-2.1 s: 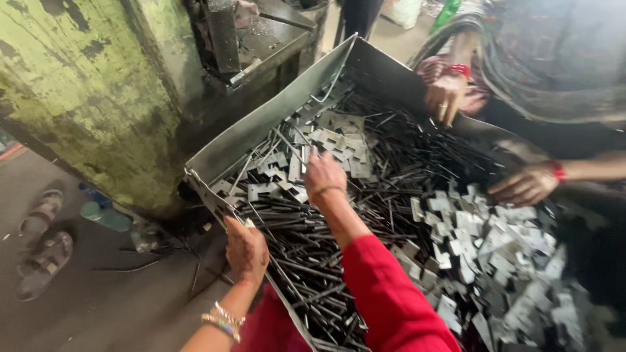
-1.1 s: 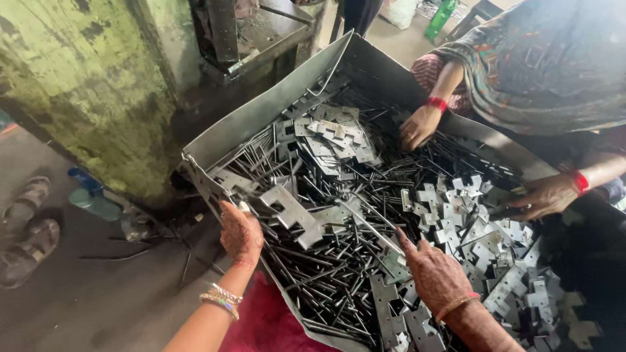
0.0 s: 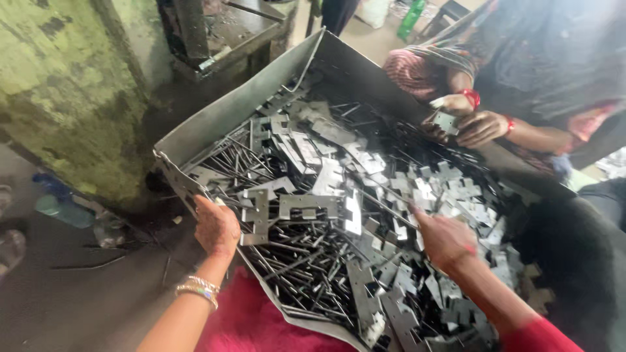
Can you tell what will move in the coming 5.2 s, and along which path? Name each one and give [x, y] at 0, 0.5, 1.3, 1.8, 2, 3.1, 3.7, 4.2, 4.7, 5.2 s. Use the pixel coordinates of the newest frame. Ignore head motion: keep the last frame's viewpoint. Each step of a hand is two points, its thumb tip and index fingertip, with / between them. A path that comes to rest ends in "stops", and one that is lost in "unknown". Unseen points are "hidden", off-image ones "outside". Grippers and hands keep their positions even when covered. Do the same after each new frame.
long thin metal raking piece: [383, 198] [361, 196] [320, 192] [292, 186] [321, 204] [296, 194] [210, 188] hidden hidden hidden
left hand: [221, 207]/[206, 203] [216, 200]/[196, 190] [219, 196]/[207, 196] [222, 197]/[202, 191] [223, 195]/[205, 191] [220, 199]/[200, 193] [154, 232]/[150, 223] [232, 207]/[209, 193] [353, 248]/[353, 221] [422, 297]/[423, 285]
right hand: [434, 223]/[410, 193] [314, 136]/[317, 130] [365, 215]/[349, 189] [333, 215]/[319, 196] [361, 227]/[345, 204] [353, 215]/[337, 190] [233, 200]/[229, 180] [357, 227]/[350, 203] [428, 272]/[435, 268] [464, 327]/[448, 312]

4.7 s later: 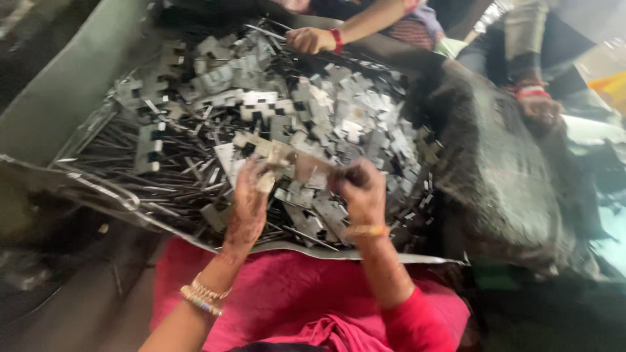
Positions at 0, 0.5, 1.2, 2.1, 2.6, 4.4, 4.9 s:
steel hinge leaf with pin: hidden hidden hidden [467, 199] [393, 249] [512, 182] [512, 182]
notched steel hinge leaf: hidden hidden hidden hidden [313, 185] [522, 186] [522, 186]
left hand: [266, 185]/[260, 160] [339, 201]/[338, 192] [259, 209]/[253, 202] [319, 189]/[314, 184] [305, 183]/[298, 176] [287, 216]/[285, 192] [274, 226]/[276, 214]
right hand: [333, 178]/[337, 173] [375, 209]/[362, 204] [346, 206]/[347, 204] [489, 189]/[483, 189] [396, 233]/[387, 226] [345, 238]/[330, 231] [327, 200]/[334, 202]

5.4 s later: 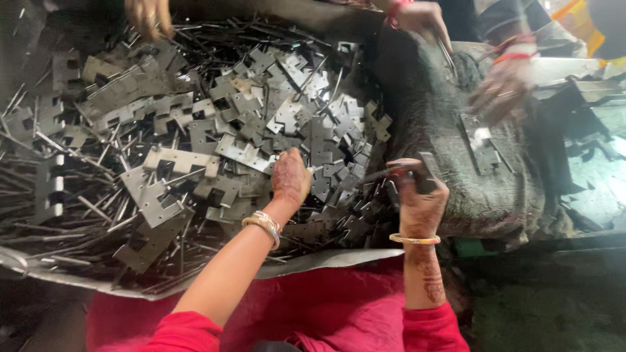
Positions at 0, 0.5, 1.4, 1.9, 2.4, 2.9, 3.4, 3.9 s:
steel hinge leaf with pin: [401, 174] [280, 254] [402, 192] [467, 158] stops
notched steel hinge leaf: hidden [238, 212] [390, 181] [487, 161] stops
steel hinge with pin: hidden hidden hidden hidden hidden [411, 197] [284, 237] [305, 235]
left hand: [302, 167]/[295, 159] [226, 233]/[223, 212] [248, 211]/[229, 200] [222, 201]/[219, 194] [216, 209]/[220, 199] [324, 180]/[323, 172] [270, 244]/[266, 233] [286, 229]/[293, 220]
right hand: [401, 172]/[401, 168] [291, 223]/[276, 218] [362, 199]/[363, 193] [312, 221]/[315, 192] [296, 200]/[298, 201] [420, 183]/[411, 173] [291, 216]/[275, 211] [315, 242]/[317, 226]

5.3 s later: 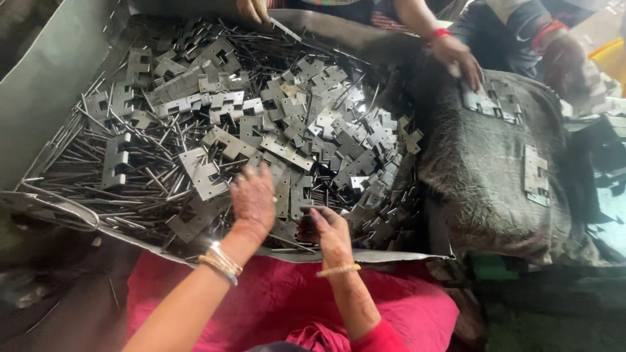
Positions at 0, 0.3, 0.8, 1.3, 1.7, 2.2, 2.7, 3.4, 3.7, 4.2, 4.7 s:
steel hinge leaf with pin: hidden hidden hidden hidden hidden [437, 215] [382, 208] [325, 202] [336, 198] [346, 209] [330, 218]
notched steel hinge leaf: hidden hidden hidden hidden hidden hidden [250, 170] [294, 195] [311, 204] [328, 213] [316, 234]
left hand: [260, 187]/[258, 163] [265, 183]/[252, 169] [278, 187]/[265, 172] [268, 188]/[248, 167] [268, 173]/[262, 162] [362, 202]/[349, 196] [238, 185]/[239, 171] [246, 155]/[242, 143] [306, 178]/[303, 168] [323, 191]/[323, 183] [316, 223]/[306, 211]
right hand: [314, 209]/[306, 208] [297, 194]/[289, 194] [319, 196]/[303, 197] [313, 198]/[301, 196] [307, 196]/[298, 192] [446, 209]/[440, 197] [350, 182]/[350, 181] [326, 187]/[320, 185] [332, 195]/[319, 195] [337, 204]/[326, 203] [336, 204]/[320, 197]

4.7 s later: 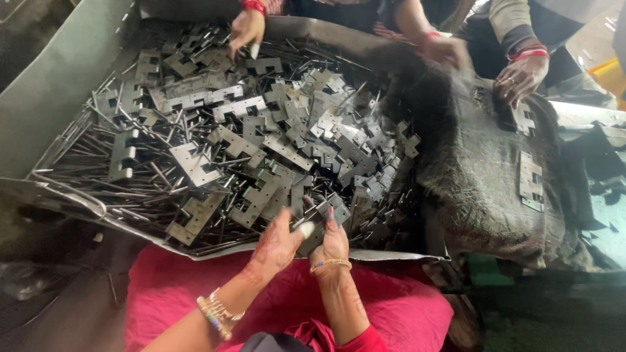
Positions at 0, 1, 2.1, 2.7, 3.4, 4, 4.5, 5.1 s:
steel hinge leaf with pin: [325, 219] [496, 167] [496, 167] [496, 167] hidden hidden hidden hidden
notched steel hinge leaf: [311, 235] [507, 169] [507, 169] [507, 169] hidden hidden hidden hidden
steel hinge with pin: hidden hidden [465, 200] [355, 222] [326, 231] [498, 175] stops
left hand: [311, 224]/[302, 212] [310, 200]/[303, 183] [311, 185]/[316, 171] [327, 155]/[328, 149] [308, 226]/[307, 220] [296, 183]/[291, 177] [260, 210]/[261, 203] [339, 155]/[346, 144]
right hand: [331, 207]/[317, 200] [367, 192]/[355, 197] [483, 180]/[471, 173] [362, 206]/[352, 195] [334, 234]/[333, 221] [433, 170]/[443, 170] [313, 183]/[311, 181] [427, 177]/[425, 174]

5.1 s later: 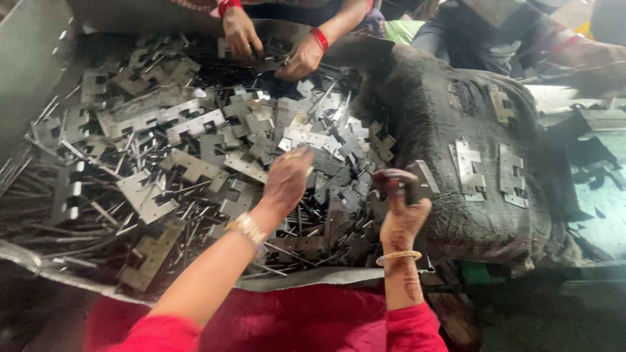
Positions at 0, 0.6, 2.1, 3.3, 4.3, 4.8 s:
steel hinge leaf with pin: [411, 183] [307, 231] [290, 238] [464, 156] [469, 174] [469, 174]
notched steel hinge leaf: hidden [242, 192] [253, 221] hidden hidden hidden
steel hinge leaf with pin: hidden hidden hidden hidden [319, 201] [337, 232]
left hand: [300, 167]/[306, 154] [237, 194]/[231, 184] [240, 221]/[240, 209] [232, 198]/[228, 191] [238, 241]/[239, 234] [297, 196]/[297, 189]
right hand: [391, 183]/[390, 179] [311, 208]/[298, 206] [309, 207]/[289, 206] [472, 156]/[481, 158] [318, 208]/[322, 210] [344, 211]/[335, 208]

